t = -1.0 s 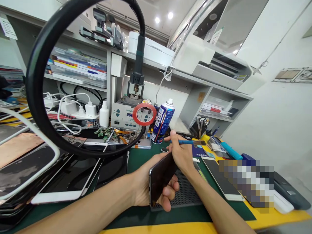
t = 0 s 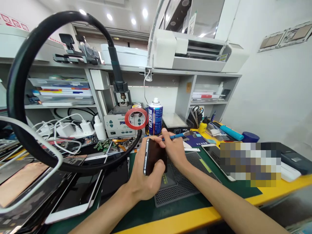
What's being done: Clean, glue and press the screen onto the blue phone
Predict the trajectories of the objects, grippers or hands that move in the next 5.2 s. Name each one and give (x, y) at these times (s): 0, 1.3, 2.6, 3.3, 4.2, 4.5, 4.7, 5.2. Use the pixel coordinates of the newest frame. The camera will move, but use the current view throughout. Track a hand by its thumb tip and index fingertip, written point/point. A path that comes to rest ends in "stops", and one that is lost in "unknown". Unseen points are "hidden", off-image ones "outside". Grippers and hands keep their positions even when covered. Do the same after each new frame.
dark-screened phone: (155, 157) (165, 153) stops
blue-handled brush tool: (176, 136) (204, 140) hidden (199, 132) (197, 131) (195, 131) (195, 130) (201, 139)
left hand: (161, 158)/(163, 147) (172, 160)/(163, 137) (174, 164)/(168, 148) (171, 163)/(167, 151) (170, 163)/(164, 153) (170, 166)/(165, 154) (169, 164)/(166, 152) (171, 167)/(164, 152)
right hand: (163, 129)/(159, 140) (172, 149)/(166, 159) unknown

